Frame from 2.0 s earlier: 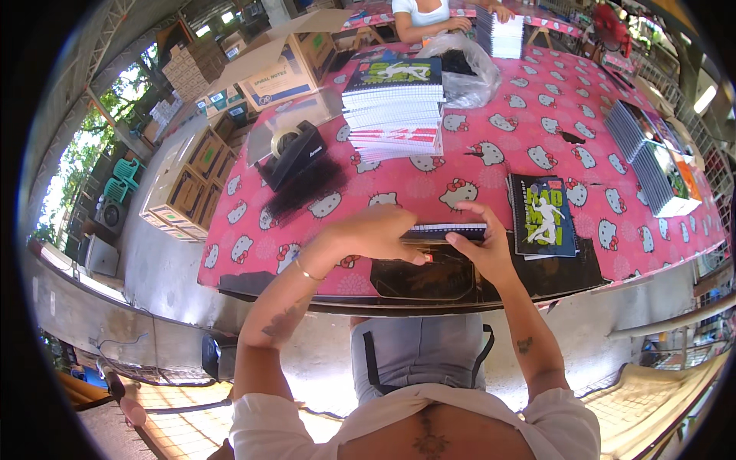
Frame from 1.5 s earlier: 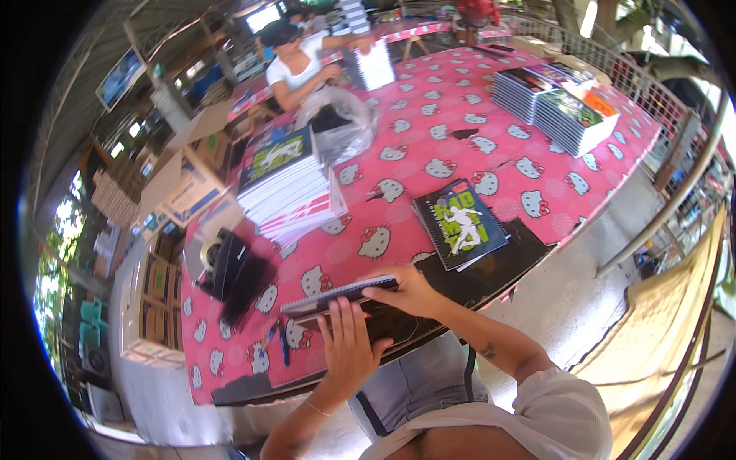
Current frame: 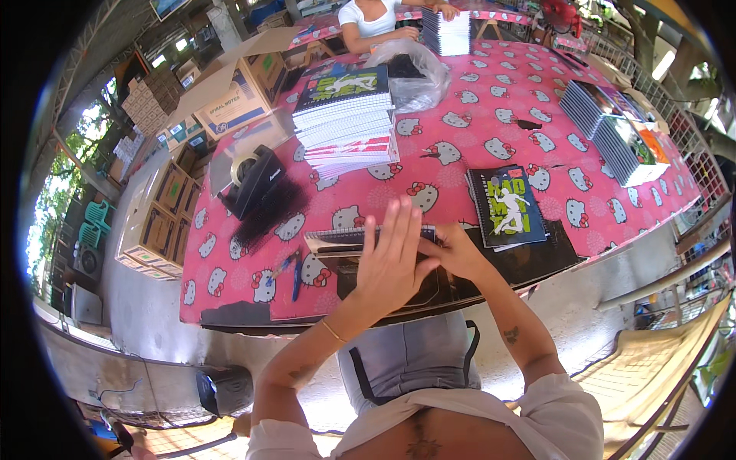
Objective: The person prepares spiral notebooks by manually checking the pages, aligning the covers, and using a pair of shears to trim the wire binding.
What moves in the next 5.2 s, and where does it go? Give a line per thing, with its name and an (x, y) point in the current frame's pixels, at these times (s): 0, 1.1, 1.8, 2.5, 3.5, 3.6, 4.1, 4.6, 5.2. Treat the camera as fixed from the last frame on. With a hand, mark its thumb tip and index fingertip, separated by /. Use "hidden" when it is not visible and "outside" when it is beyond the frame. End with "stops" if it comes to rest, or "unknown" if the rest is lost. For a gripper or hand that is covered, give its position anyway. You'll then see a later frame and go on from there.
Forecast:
badminton cover notebook: (368, 244) (368, 176) (509, 206) (503, 207) stops
badminton cover notebook: (343, 86) (343, 86) (343, 85) (382, 241) (378, 242) (378, 242) (384, 236) stops
thin black spiral coil: (366, 232) (321, 144) hidden hidden hidden hidden hidden hidden hidden
thin black spiral coil: hidden hidden hidden hidden hidden (266, 221) (287, 267) stops
left hand: (438, 267)/(413, 217) (330, 168)/(323, 150) (319, 107)/(321, 99) (362, 251)/(362, 230) (286, 197)/(280, 190) (286, 206)/(281, 197) (321, 254)/(321, 251) (324, 249)/(318, 248) (325, 249)/(323, 248)
right hand: (414, 246)/(412, 234) (467, 221)/(481, 190) (498, 190)/(517, 150) (418, 248)/(422, 215) (406, 236)/(408, 205) (359, 254)/(354, 233) (340, 244)/(342, 241) stops

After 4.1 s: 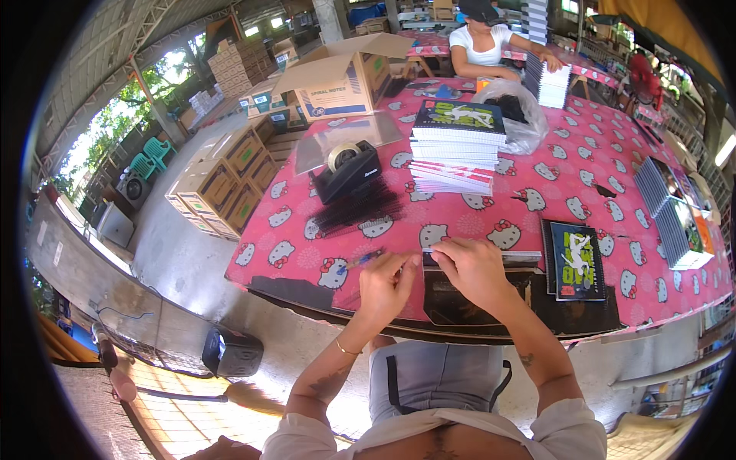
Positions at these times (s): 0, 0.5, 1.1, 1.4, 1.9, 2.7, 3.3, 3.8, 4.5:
thin black spiral coil: (377, 261) (375, 261) (377, 261) (378, 260) (378, 259) (379, 258) (377, 250) (381, 253) (394, 251)
left hand: (414, 259)/(414, 255) (421, 255)/(413, 252) (419, 255)/(416, 254) (417, 257)/(414, 255) (419, 256)/(414, 253) (420, 256)/(411, 247) (417, 253)/(413, 247) (424, 259)/(421, 247) (445, 259)/(438, 241)
right hand: (437, 255)/(439, 253) (437, 255)/(438, 250) (437, 254)/(440, 250) (437, 254)/(439, 250) (436, 254)/(440, 251) (436, 257)/(439, 255) (427, 258)/(429, 247) (452, 260)/(447, 250) (468, 258)/(461, 246)

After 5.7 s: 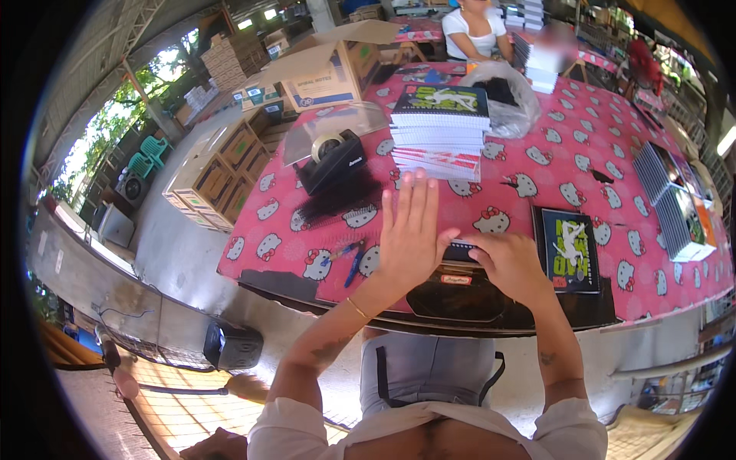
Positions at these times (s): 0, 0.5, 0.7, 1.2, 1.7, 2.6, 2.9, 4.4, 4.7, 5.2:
badminton cover notebook: (462, 252) (472, 257) (464, 258) (448, 255) (436, 256) (425, 254) (429, 255) (570, 252) stops
badminton cover notebook: (442, 100) (442, 100) (442, 100) (442, 100) (442, 100) (442, 100) (442, 100) (489, 242) (495, 257) (459, 255)
thin black spiral coil: (408, 240) (436, 242) (437, 245) (427, 242) (425, 245) (432, 244) (438, 249) hidden hidden hidden
left hand: (456, 257)/(437, 209) (474, 264)/(468, 216) (458, 255)/(457, 225) (467, 271)/(446, 219) (475, 268)/(454, 217) (487, 313)/(478, 259) (484, 261)/(481, 252) (476, 199)/(489, 190) (470, 241)/(494, 226) (394, 246)/(396, 237)
right hand: (473, 255)/(470, 244) (498, 271)/(511, 235) (490, 264)/(496, 252) (476, 262)/(482, 253) (474, 267)/(475, 258) (473, 269)/(474, 264) (489, 271)/(493, 269) (507, 281)/(522, 256) (496, 293)/(505, 277) (487, 275)/(509, 243)

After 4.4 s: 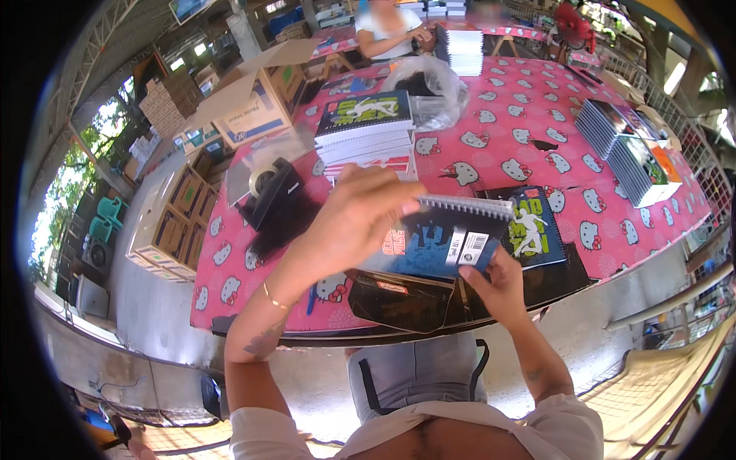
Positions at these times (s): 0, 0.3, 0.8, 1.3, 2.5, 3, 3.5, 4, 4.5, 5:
badminton cover notebook: (431, 239) (440, 254) (409, 258) (404, 258) (417, 251) stops
thin black spiral coil: hidden hidden hidden (295, 241) (317, 292) (308, 272) (314, 272) (312, 271) stops
left hand: (402, 203)/(413, 190) (406, 246)/(425, 226) (345, 263)/(346, 253) (317, 244)/(314, 239) (348, 267)/(343, 264) (356, 262)/(353, 246) (352, 258)/(350, 256) (353, 256)/(343, 261) (352, 260)/(347, 253) (348, 261)/(344, 254)
right hand: (461, 273)/(471, 245) (455, 286)/(460, 268) (442, 270)/(457, 233) (385, 270)/(381, 236) (368, 258)/(369, 253) (369, 263)/(367, 256) (382, 263)/(380, 256) (374, 255)/(374, 251) (368, 255)/(368, 249) (355, 261)/(362, 255)

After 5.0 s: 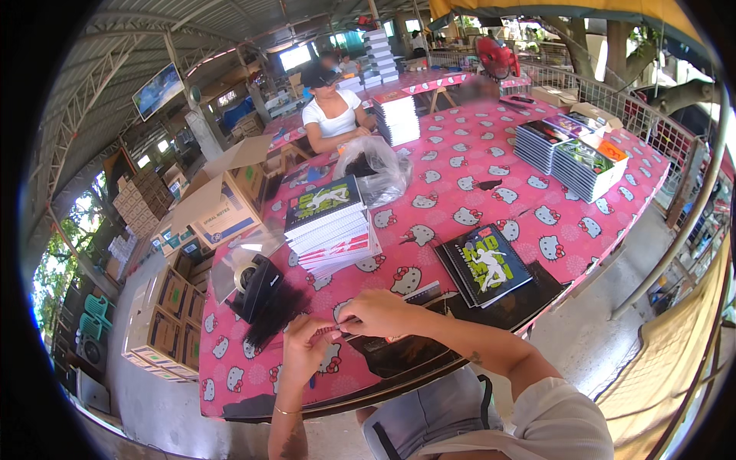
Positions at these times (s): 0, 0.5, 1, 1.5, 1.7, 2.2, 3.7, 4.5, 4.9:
badminton cover notebook: (392, 312) (387, 315) (391, 310) (393, 315) (392, 316) (390, 316) (387, 319) (371, 323) (362, 326)
thin black spiral coil: (304, 342) (306, 342) (318, 336) (341, 331) (340, 322) (345, 326) (363, 319) (351, 322) (353, 320)
left hand: (335, 333)/(330, 327) (343, 333)/(338, 322) (364, 324)/(347, 302) (390, 340)/(348, 309) (395, 340)/(355, 309) (400, 340)/(367, 311) (416, 335)/(383, 300) (421, 334)/(386, 298) (410, 327)/(392, 302)
right hand: (341, 331)/(346, 325) (363, 330)/(357, 317) (376, 314)/(369, 309) (400, 316)/(386, 307) (404, 313)/(387, 304) (399, 311)/(385, 303) (408, 323)/(403, 313) stops

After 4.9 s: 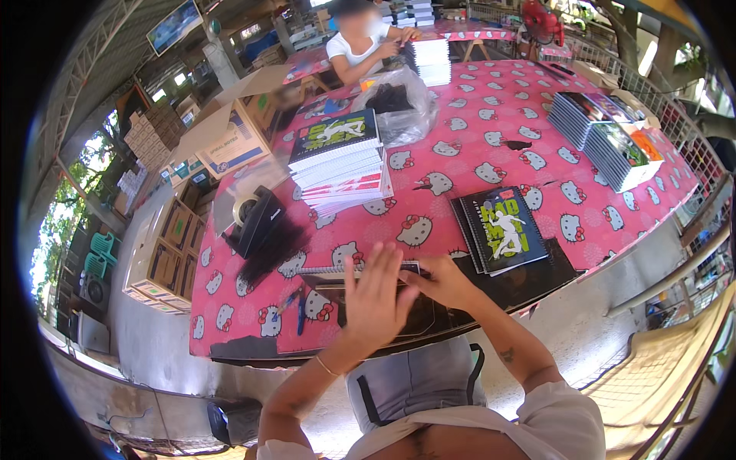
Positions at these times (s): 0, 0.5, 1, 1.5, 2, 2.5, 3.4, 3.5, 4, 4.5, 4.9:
badminton cover notebook: (360, 277) (365, 274) (460, 194) (485, 193) (508, 229) stops
badminton cover notebook: (333, 135) (333, 135) (333, 135) (329, 121) (387, 244) (385, 254) (391, 273) (389, 271) (385, 269) (392, 260) (390, 260)
thin black spiral coil: (351, 269) (359, 267) (499, 191) hidden hidden hidden hidden hidden hidden hidden hidden
thin black spiral coil: hidden hidden hidden hidden hidden hidden hidden (264, 252) (259, 251) (294, 290) (290, 291)
left hand: (412, 285)/(396, 254) (395, 273)/(391, 263) (352, 155)/(349, 139) (308, 137)/(306, 131) (380, 233)/(387, 215) (388, 249)/(398, 230) (284, 252)/(272, 235) (284, 250)/(274, 238) (272, 240)/(267, 235) (325, 278)/(324, 272) (324, 278)/(322, 275)
right hand: (404, 277)/(405, 268) (412, 264)/(415, 257) (521, 216)/(529, 190) (504, 208)/(504, 195) (433, 270)/(442, 248) (436, 268)/(447, 259) (420, 280)/(425, 256) (419, 279)/(425, 256) (396, 278)/(405, 237) (334, 278)/(339, 269) (334, 274)/(340, 270)

